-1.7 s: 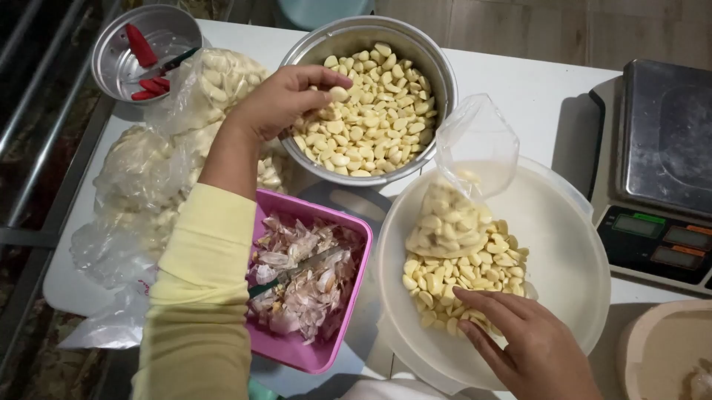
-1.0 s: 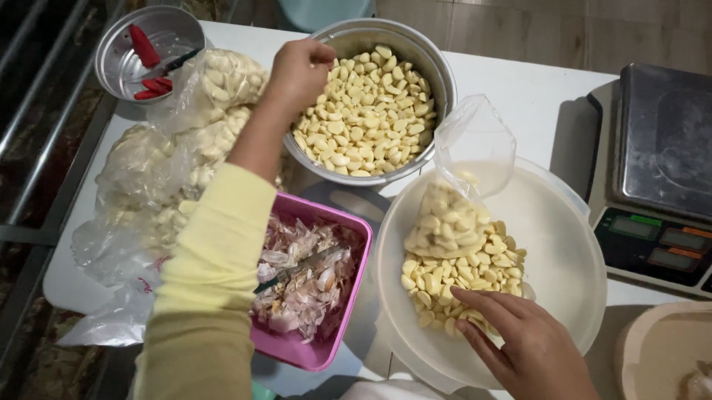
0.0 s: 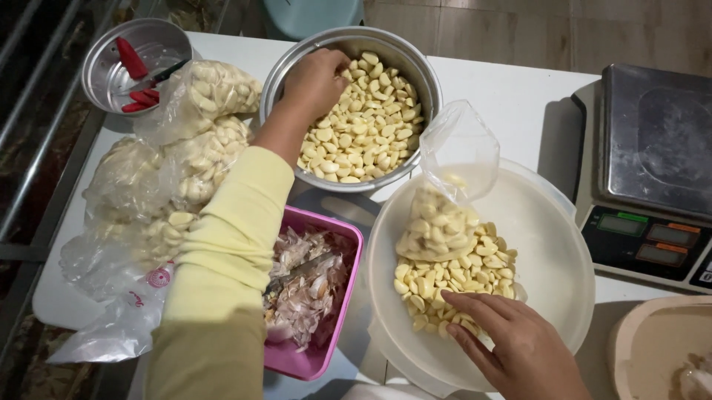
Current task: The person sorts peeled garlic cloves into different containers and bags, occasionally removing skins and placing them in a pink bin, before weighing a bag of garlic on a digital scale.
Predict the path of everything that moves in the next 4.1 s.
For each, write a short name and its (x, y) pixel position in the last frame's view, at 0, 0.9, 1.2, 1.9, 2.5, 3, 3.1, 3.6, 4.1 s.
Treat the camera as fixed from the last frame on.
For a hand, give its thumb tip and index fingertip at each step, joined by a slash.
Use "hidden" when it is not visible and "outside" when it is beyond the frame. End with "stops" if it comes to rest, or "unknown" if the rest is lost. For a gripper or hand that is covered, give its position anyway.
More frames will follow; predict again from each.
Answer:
handful of peeled garlic cloves: hidden hidden hidden (363, 83) (340, 63) (347, 80) (348, 80) (358, 68) (363, 67)
left hand: (347, 78)/(349, 65) (342, 47)/(345, 55) (349, 72)/(356, 61) (364, 83)/(365, 80) (346, 36)/(363, 44) (353, 81)/(361, 64) (356, 82)/(360, 68) (372, 70)/(376, 58) (365, 56)/(377, 52)

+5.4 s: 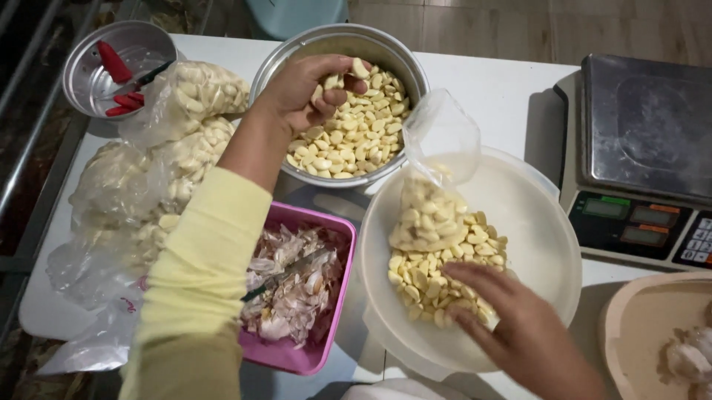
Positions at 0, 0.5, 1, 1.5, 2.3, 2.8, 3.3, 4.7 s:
open clear plastic bag of garlic: (434, 183) (432, 203) (434, 218) (443, 242) (467, 225) (470, 226) (467, 226) (459, 228)
handful of peeled garlic cloves: (339, 80) (444, 127) (447, 194) hidden hidden hidden hidden hidden
left hand: (351, 63)/(366, 69) (456, 141)/(469, 143) (447, 175)/(455, 161) (502, 228)/(491, 169) (360, 166)/(385, 149) (328, 87)/(339, 62) (328, 159)/(331, 94) (326, 134)/(330, 132)
right hand: (453, 317)/(442, 269) (465, 166)/(458, 117) (464, 194)/(475, 132) (501, 225)/(529, 156) (536, 243)/(564, 189) (534, 247)/(560, 193) (527, 245)/(554, 194) (494, 248)/(507, 198)

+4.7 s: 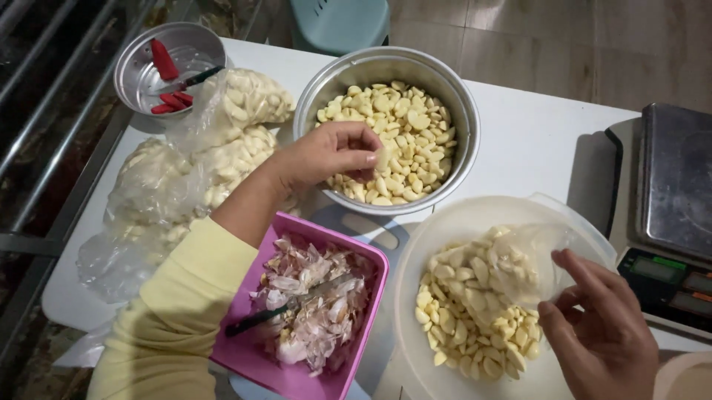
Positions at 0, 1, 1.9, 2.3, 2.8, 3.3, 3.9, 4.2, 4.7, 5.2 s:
handful of peeled garlic cloves: (379, 158) hidden hidden hidden hidden hidden hidden hidden (328, 143) (331, 141)
left hand: (377, 161)/(381, 159) (402, 174)/(402, 167) (381, 107)/(384, 108) (363, 117)/(379, 124) (346, 114)/(379, 96) (325, 117)/(344, 124) (328, 141)/(340, 150) (327, 164)/(332, 166) (329, 139)/(342, 142) (329, 135)/(344, 138)
right hand: (545, 304)/(565, 254) (540, 304)/(560, 253) (539, 305)/(559, 252) (537, 308)/(555, 254) (536, 308)/(553, 254) (533, 309)/(550, 256) (533, 310)/(546, 256) (532, 308)/(544, 254) (532, 303)/(545, 250) (533, 302)/(547, 248)

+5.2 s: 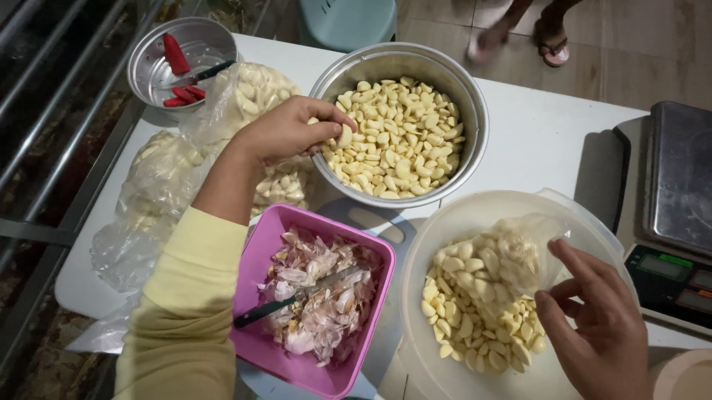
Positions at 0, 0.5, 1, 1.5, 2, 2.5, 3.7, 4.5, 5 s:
open clear plastic bag of garlic: (498, 259) (510, 259) (520, 297) (513, 259) (509, 256) (509, 256) (503, 255) stops
handful of peeled garlic cloves: (340, 134) (429, 175) (556, 232) hidden hidden hidden hidden hidden hidden
left hand: (339, 128)/(354, 132) (453, 170)/(459, 165) (584, 253)/(577, 223) (520, 176)/(539, 175) (368, 146)/(396, 106) (421, 186)/(461, 170) (421, 197)/(434, 190) (382, 106)/(394, 109) (372, 145)/(385, 141)
right hand: (541, 296)/(556, 243) (552, 285)/(572, 233) (568, 280)/(605, 222) (573, 276)/(607, 219) (560, 275)/(585, 220) (556, 275)/(583, 221) (550, 279)/(572, 229) stops

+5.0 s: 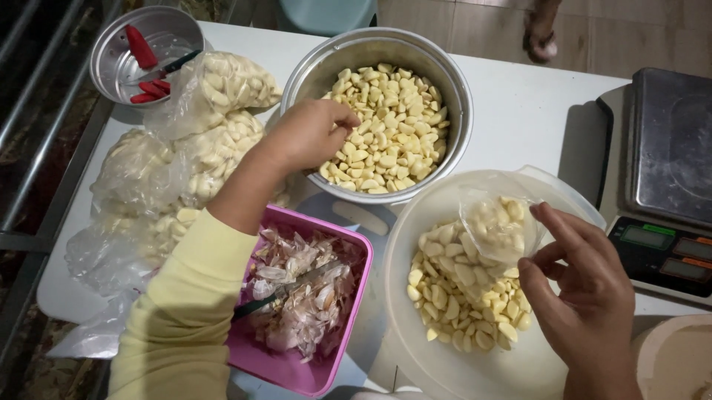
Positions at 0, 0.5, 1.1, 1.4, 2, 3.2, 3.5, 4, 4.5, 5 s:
handful of peeled garlic cloves: hidden (350, 133) (376, 130) (370, 113) hidden hidden hidden hidden hidden hidden
left hand: (345, 131)/(360, 126) (346, 135)/(362, 125) (372, 128)/(378, 119) (369, 108)/(384, 104) (385, 104)/(385, 112) (373, 101)/(387, 71) (379, 118)/(397, 128) (350, 96)/(353, 64) (338, 72)/(347, 57) (337, 76)/(361, 80)
right hand: (525, 263)/(543, 210) (525, 261)/(539, 209) (524, 262)/(536, 211) (523, 262)/(534, 209) (520, 260)/(528, 207) (522, 260)/(530, 207) (520, 260)/(527, 208) (517, 260)/(522, 208) (517, 261)/(521, 208) (514, 259)/(515, 207)

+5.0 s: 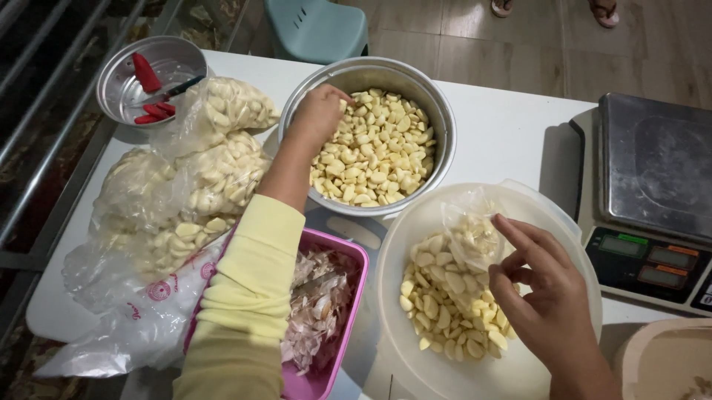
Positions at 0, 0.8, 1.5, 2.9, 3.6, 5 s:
open clear plastic bag of garlic: (461, 244) (462, 246) (469, 285) (470, 252) stops
handful of peeled garlic cloves: hidden (356, 132) (493, 254) hidden hidden hidden
left hand: (330, 102)/(352, 105) (362, 117)/(365, 119) (513, 239)/(515, 244) (400, 156)/(391, 124) (331, 128)/(326, 134) (312, 144)/(336, 125)
right hand: (497, 269)/(495, 220) (498, 266)/(507, 214) (515, 265)/(547, 203) (520, 277)/(549, 221) (513, 287)/(532, 231) (510, 290)/(529, 239)

